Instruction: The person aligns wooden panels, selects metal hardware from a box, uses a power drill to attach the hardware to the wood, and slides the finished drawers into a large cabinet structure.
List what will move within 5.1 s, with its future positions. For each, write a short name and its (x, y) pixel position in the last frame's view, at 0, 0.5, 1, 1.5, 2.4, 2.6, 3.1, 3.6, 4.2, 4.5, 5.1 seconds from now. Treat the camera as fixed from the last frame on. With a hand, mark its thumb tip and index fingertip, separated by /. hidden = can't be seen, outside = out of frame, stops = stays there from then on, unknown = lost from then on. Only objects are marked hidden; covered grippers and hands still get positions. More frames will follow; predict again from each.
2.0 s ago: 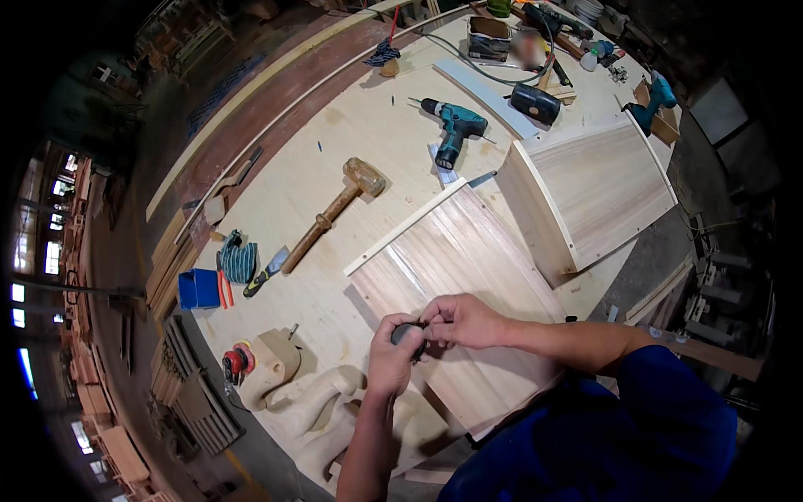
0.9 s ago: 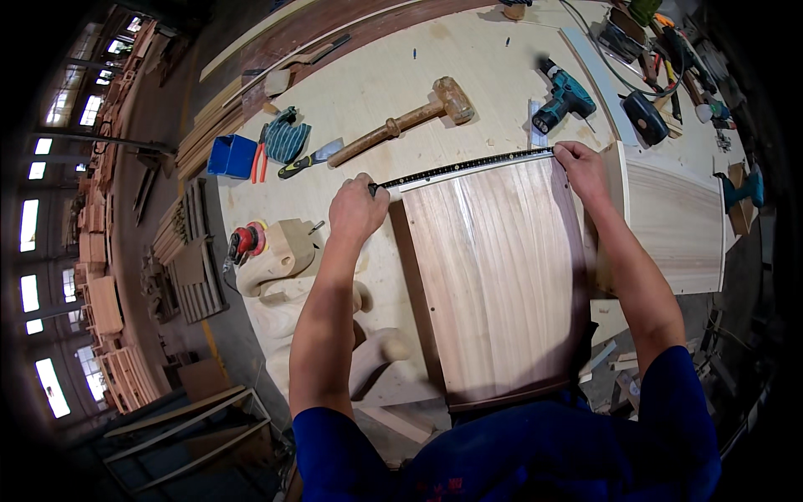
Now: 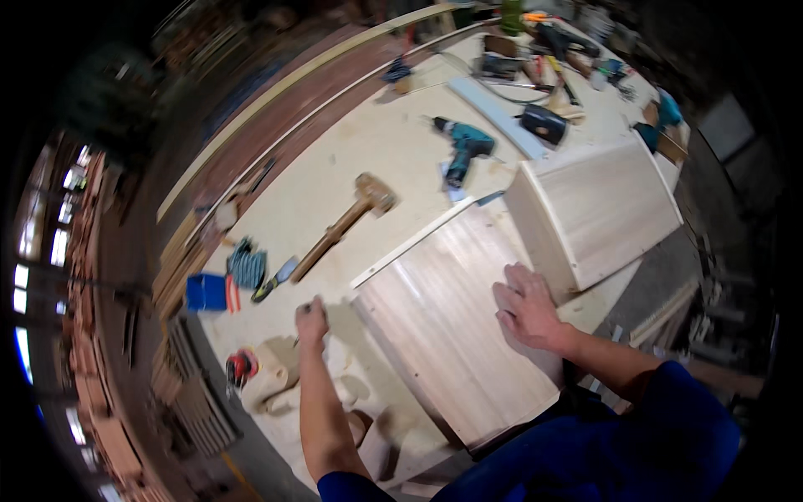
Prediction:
light wooden drawer: (454, 320) (501, 324) (521, 351) (604, 352) (571, 447) (620, 409) hidden hidden outside outside outside
light wooden drawer: (596, 211) (596, 211) (596, 211) (592, 211) (580, 214) (578, 209) (579, 205) (582, 237) (579, 340) (562, 318) (539, 317)
left hand: (322, 298)/(323, 306) (391, 343)/(398, 338) (363, 343)/(386, 334) (455, 391)/(429, 384) outside/(467, 496) (524, 475)/(490, 458) (545, 446)/(514, 436) (542, 471)/(511, 462) outside outside outside
right hand: (508, 314)/(504, 285) (525, 316)/(537, 299) (516, 321)/(519, 312) (574, 181)/(573, 151) (662, 230)/(657, 235) (680, 228)/(662, 243) (677, 215)/(663, 214) unknown

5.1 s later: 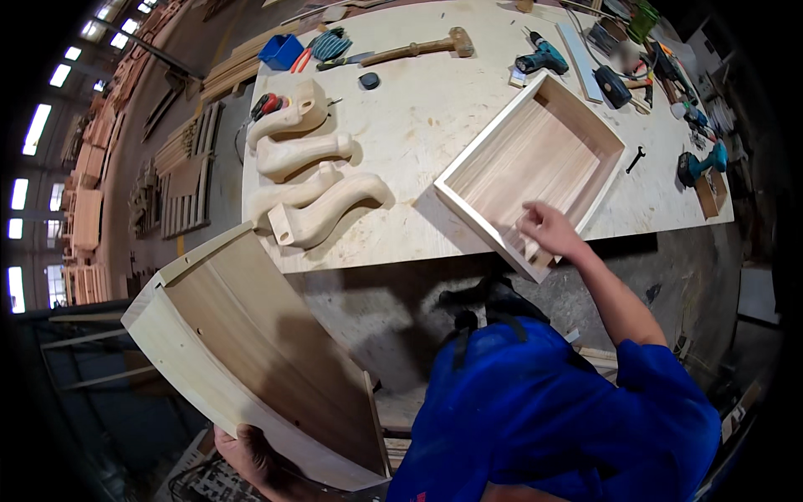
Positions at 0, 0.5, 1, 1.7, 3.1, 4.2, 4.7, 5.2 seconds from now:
light wooden drawer: (261, 364) (294, 405) (307, 386) (237, 390) (156, 316) (100, 259) (96, 263) (93, 262)
light wooden drawer: (533, 173) (537, 178) (533, 166) (273, 205) (121, 214) (99, 206) (102, 206) (95, 202)
left hand: (243, 426)/(234, 400) (289, 429)/(281, 423) (292, 390)/(294, 394) (232, 389)/(232, 385) (155, 318)/(159, 321) (100, 261)/(101, 263) (96, 264)/(97, 265) (92, 262)/(94, 264)
right hand: (523, 224)/(530, 207) (481, 128)/(488, 135) (544, 165)/(542, 146) (246, 194)/(265, 142) (113, 201)/(119, 196) (95, 197)/(98, 197) stops

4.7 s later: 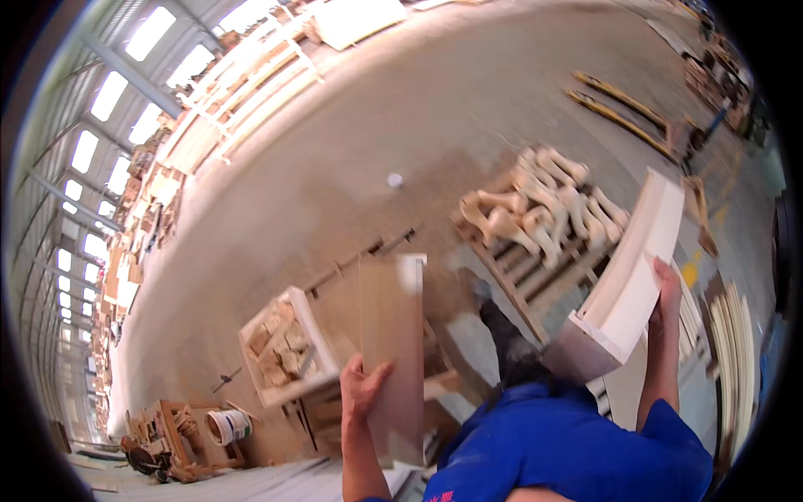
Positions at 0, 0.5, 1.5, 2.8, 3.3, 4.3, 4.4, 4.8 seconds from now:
light wooden drawer: (393, 354) (334, 186) (346, 81) (351, 17) outside outside stops
light wooden drawer: (619, 282) (528, 108) (483, 63) (435, 22) (420, 7) (411, 1) (410, 0) (405, 3)
left hand: (392, 363)/(386, 358) (335, 202)/(333, 207) (351, 91)/(352, 95) (357, 24)/(354, 26) (356, 3)/(355, 3) outside stops
right hand: (660, 258)/(644, 250) (554, 89)/(545, 91) (498, 42)/(495, 49) (439, 21)/(440, 22) (420, 6)/(423, 8) outside/(415, 2) stops

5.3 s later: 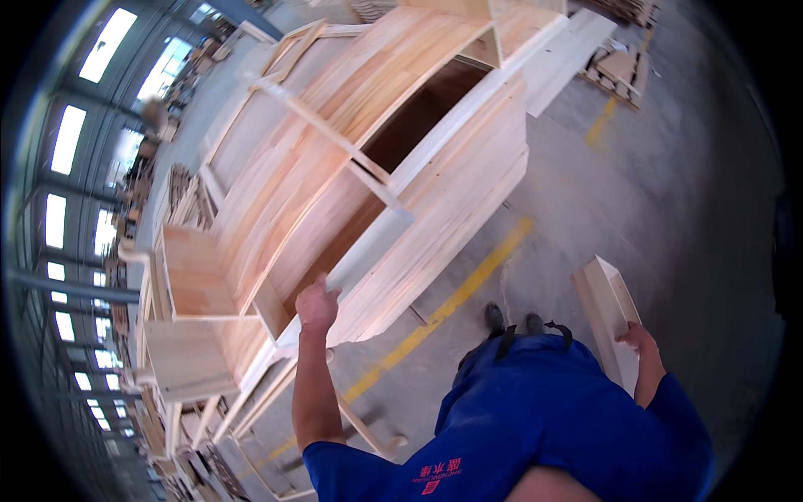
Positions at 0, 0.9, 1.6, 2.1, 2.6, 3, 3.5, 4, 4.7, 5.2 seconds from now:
light wooden drawer: (336, 251) (328, 236) (329, 232) (329, 229) (333, 231) (325, 237) stops
light wooden drawer: (609, 320) (597, 331) (594, 328) (595, 327) (598, 320) (599, 232) (578, 173) (562, 186) (509, 168) (487, 136)
left hand: (341, 291)/(327, 278) (317, 257)/(300, 240) (320, 252)/(302, 236) (319, 252)/(300, 238) (330, 254)/(310, 233) (554, 313)/(529, 264) (535, 291)/(494, 246) (456, 248)/(454, 221) (430, 201)/(431, 196) (412, 191)/(412, 191)
right hand: (621, 342)/(625, 330) (606, 353)/(611, 342) (606, 350)/(611, 339) (607, 351)/(613, 340) (610, 336)/(614, 322) (604, 255)/(608, 241) (577, 176)/(581, 164) (551, 290)/(536, 237) (578, 222)/(573, 217) (560, 163)/(556, 164)

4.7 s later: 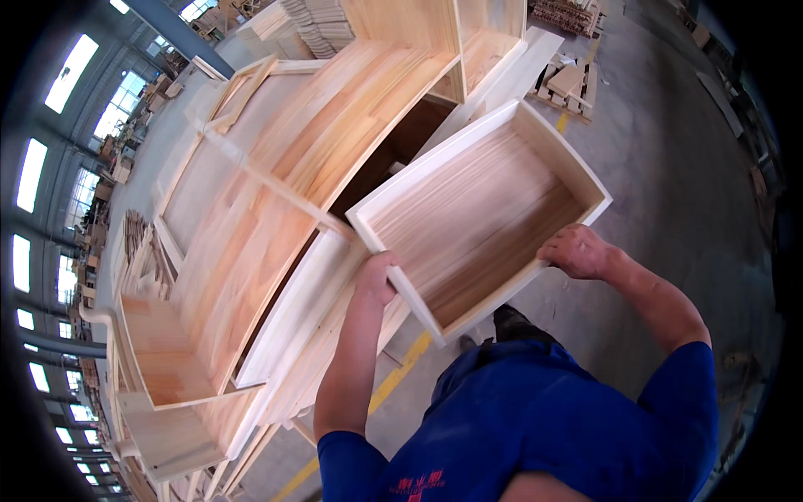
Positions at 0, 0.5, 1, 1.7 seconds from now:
light wooden drawer: (479, 216) (453, 183) (426, 170) (408, 166)
left hand: (399, 258)/(399, 252) (380, 251)/(378, 249) (395, 250)/(391, 251) (397, 291)/(399, 285)
right hand: (554, 262)/(549, 258) (531, 204)/(527, 205) (479, 173)/(471, 166) (431, 149)/(414, 141)

